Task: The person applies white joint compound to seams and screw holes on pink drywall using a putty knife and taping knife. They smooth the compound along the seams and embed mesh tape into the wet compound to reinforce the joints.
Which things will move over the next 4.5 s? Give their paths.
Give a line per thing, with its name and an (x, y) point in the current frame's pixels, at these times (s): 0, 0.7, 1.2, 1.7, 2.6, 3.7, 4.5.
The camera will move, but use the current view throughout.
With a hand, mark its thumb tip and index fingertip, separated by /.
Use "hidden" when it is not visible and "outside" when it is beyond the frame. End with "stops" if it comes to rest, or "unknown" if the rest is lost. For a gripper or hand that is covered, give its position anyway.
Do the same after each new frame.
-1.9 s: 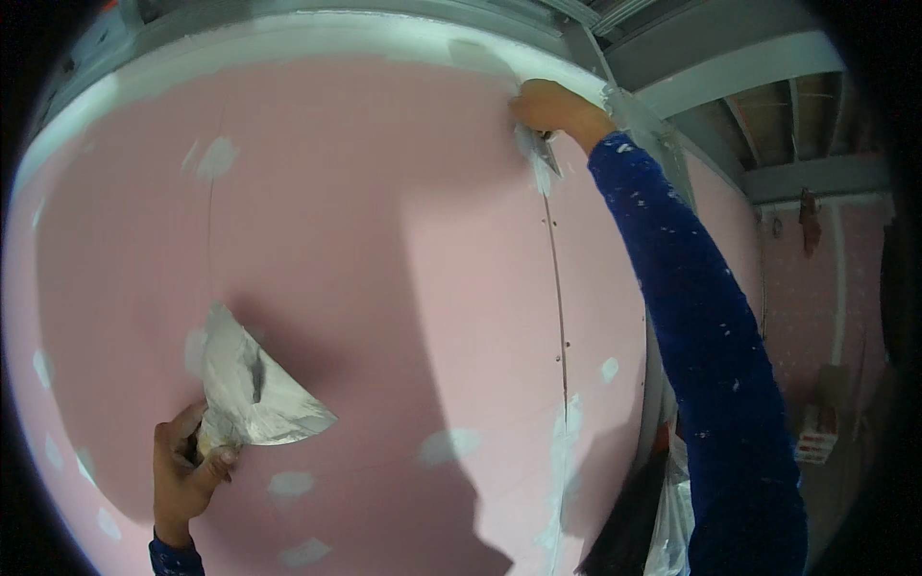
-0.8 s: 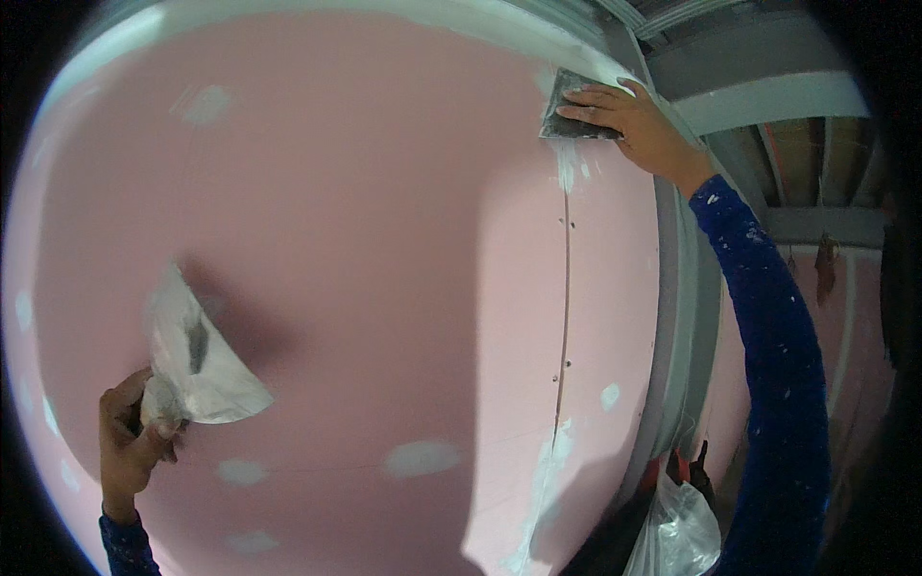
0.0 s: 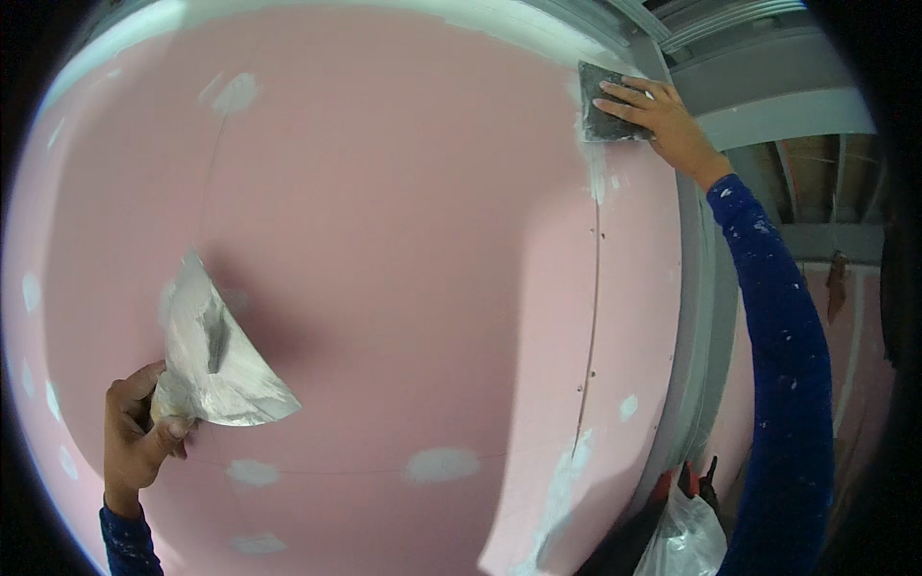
wide putty knife with handle: (216, 360) (213, 356) (214, 354) (224, 393) outside outside outside
dark rectangular scraper blade: (614, 104) (638, 109) (625, 123) (600, 142) outside outside outside
left hand: (185, 422)/(187, 371) (183, 426)/(187, 370) (181, 421)/(186, 367) (201, 464)/(200, 400) outside outside outside
right hand: (646, 120)/(601, 102) (630, 95)/(632, 96) (618, 105)/(617, 101) (607, 157)/(598, 140) outside outside outside

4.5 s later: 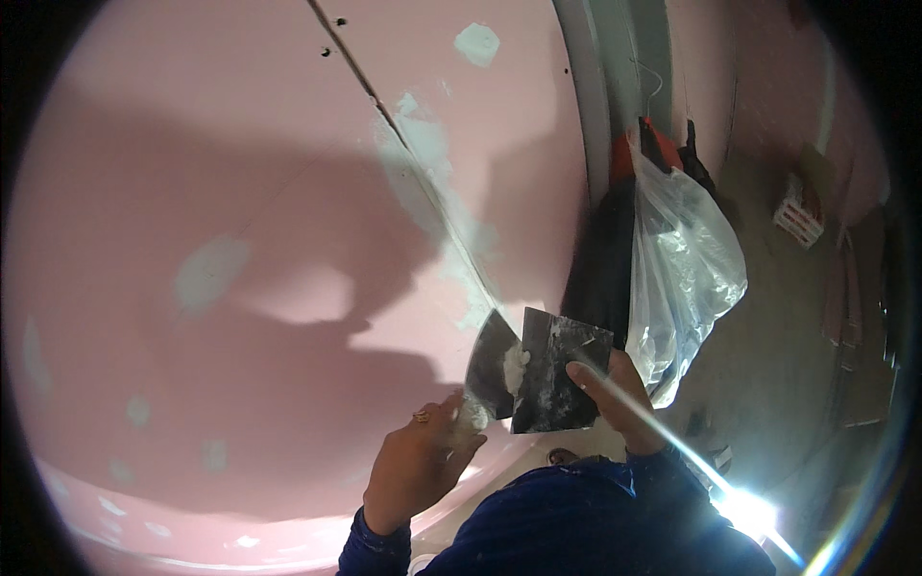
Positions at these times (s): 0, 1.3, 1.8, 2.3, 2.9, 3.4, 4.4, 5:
wide putty knife with handle: (490, 374) (366, 446) (369, 441) (368, 448) (367, 451) (365, 451) (378, 432) (375, 434)
dark rectangular scraper blade: (558, 372) (275, 90) (272, 91) (275, 145) (395, 96) (406, 86) outside outside
left hand: (481, 440)/(462, 399) (320, 482)/(330, 439) (323, 480)/(332, 434) (322, 483)/(332, 440) (324, 487)/(333, 442) (324, 486)/(332, 444) (337, 478)/(343, 433) (332, 474)/(340, 430)
right hand: (568, 365)/(564, 356) (326, 149)/(336, 100) (303, 133)/(321, 104) (327, 194)/(329, 124) (396, 164)/(405, 129) (413, 161)/(430, 122) outside/(349, 21) outside

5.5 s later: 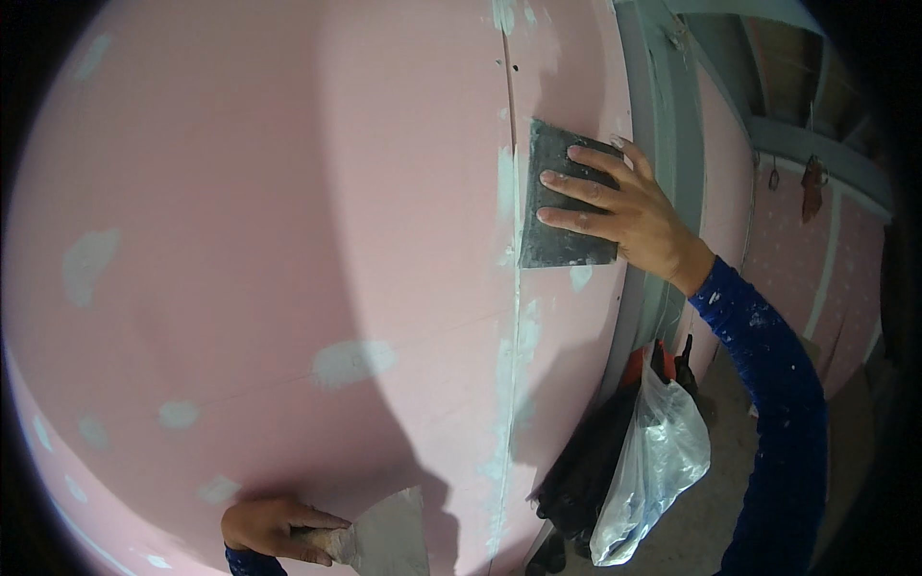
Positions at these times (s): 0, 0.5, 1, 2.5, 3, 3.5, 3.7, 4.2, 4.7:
wide putty knife with handle: (382, 539) (380, 531) (386, 532) (382, 519) (351, 568) outside outside hidden hidden
dark rectangular scraper blade: (572, 196) (569, 162) (574, 169) (488, 179) (409, 544) (374, 573) (373, 540) outside outside
left hand: (328, 559)/(345, 528) (328, 554)/(344, 524) (326, 560)/(349, 533) (334, 542)/(343, 506) outside outside outside unknown
right hand: (594, 217)/(542, 220) (600, 173)/(539, 189) (603, 175)/(544, 188) (495, 232)/(504, 233) (428, 561)/(397, 539) outside (381, 544)/(356, 542) outside (396, 570)/outside

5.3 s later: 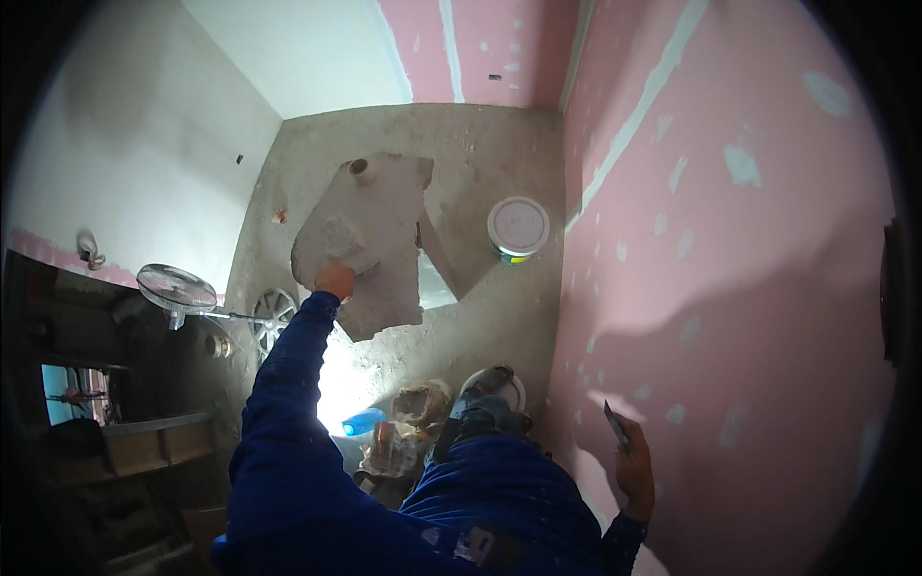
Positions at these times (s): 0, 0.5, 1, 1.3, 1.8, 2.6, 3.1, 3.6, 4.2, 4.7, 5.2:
wide putty knife with handle: (360, 269) (351, 245) (361, 263) (351, 277) (347, 267) (608, 379) (666, 391) (685, 357) (708, 378) (735, 345) (795, 475)
dark rectangular scraper blade: (617, 426) (614, 427) (615, 429) (611, 425) (622, 422) (779, 414) (737, 378) (795, 443) (805, 431) hidden hidden
left hand: (344, 284)/(344, 283) (336, 255)/(336, 251) (345, 277)/(345, 273) (350, 296)/(350, 293) (333, 295)/(332, 280) (550, 381)/(603, 380) (615, 391)/(654, 397) (634, 401)/(656, 359) (648, 433)/(666, 393) (720, 359)/(709, 349) (745, 486)/(729, 480)
right hand: (624, 448)/(616, 417) (621, 455)/(613, 423) (624, 454)/(616, 421) (619, 449)/(611, 417) (629, 444)/(623, 415) (767, 449)/(785, 419) (713, 414)/(725, 386) (758, 484)/(754, 457) (761, 492)/(756, 460) unknown

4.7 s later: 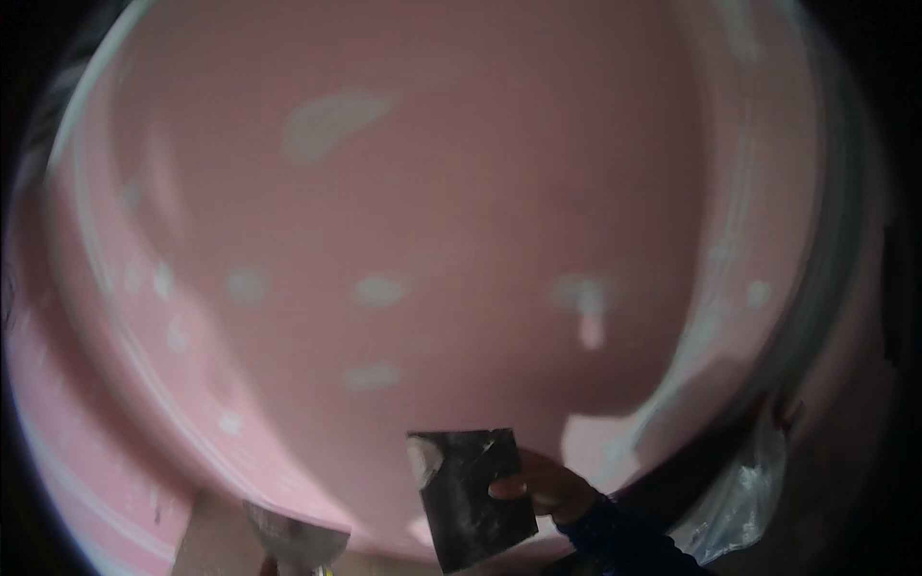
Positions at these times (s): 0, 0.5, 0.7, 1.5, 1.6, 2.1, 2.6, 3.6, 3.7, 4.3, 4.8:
wide putty knife with handle: (297, 544) (396, 482) (398, 483) (425, 485) (422, 482) (409, 484) (406, 482) (407, 482) (406, 483) (409, 485) (442, 506)
dark rectangular scraper blade: (471, 495) (784, 145) (729, 85) (689, 46) (768, 103) (755, 80) (766, 71) (734, 33) (702, 13) (724, 14) (773, 153)
left hand: (296, 564)/(302, 558) (387, 545)/(391, 550) (392, 538)/(398, 544) (408, 541)/(414, 522) (406, 541)/(411, 521) (397, 540)/(404, 532) (397, 535)/(403, 530) (400, 535)/(405, 535) (401, 535)/(406, 537) (404, 542)/(408, 542) (421, 537)/(427, 531)
right hand: (492, 482)/(463, 449) (790, 127)/(779, 134) (730, 100)/(737, 96) (703, 64)/(702, 77) (762, 68)/(753, 89) (743, 68)/(745, 77) (742, 32)/(744, 46) outside outside outside (775, 124)/(775, 147)

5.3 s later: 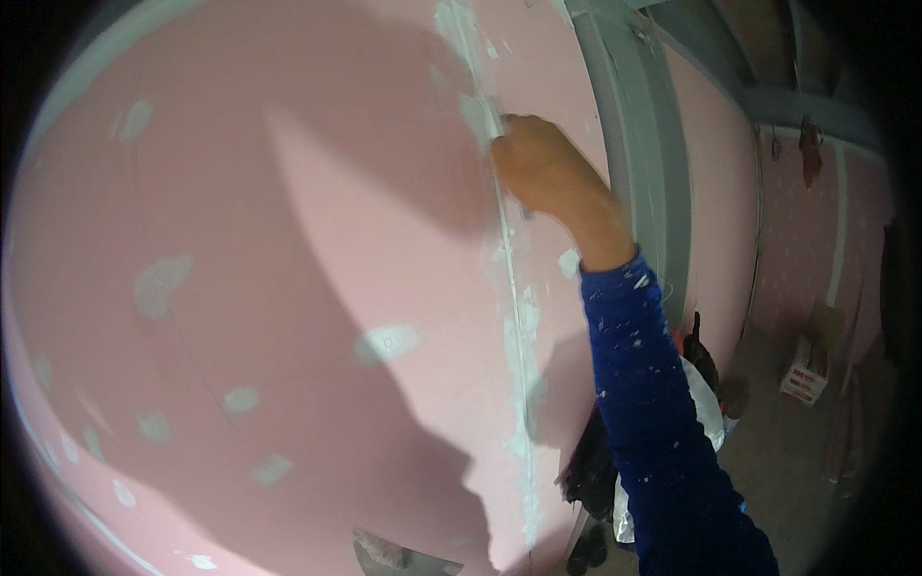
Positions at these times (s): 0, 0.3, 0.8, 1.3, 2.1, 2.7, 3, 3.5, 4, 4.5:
wide putty knife with handle: (392, 557) (396, 553) (397, 554) (380, 540) (372, 525) (410, 521) (421, 511) (389, 548) outside outside
dark rectangular scraper blade: (511, 158) (444, 113) (481, 138) (494, 1) (490, 56) (547, 279) (496, 477) (433, 532) (426, 517) (410, 556)
left hand: outside outside outside outside outside (423, 569)/(421, 551) (439, 568)/(439, 546) outside outside outside
right hand: (494, 152)/(502, 160) (436, 138)/(455, 146) (468, 148)/(484, 152) (505, 14)/(501, 4) (521, 60)/(486, 44) (577, 306)/(531, 272) (500, 502)/(460, 486) (437, 547)/(401, 539) (440, 530)/(427, 521) (395, 540)/(394, 562)

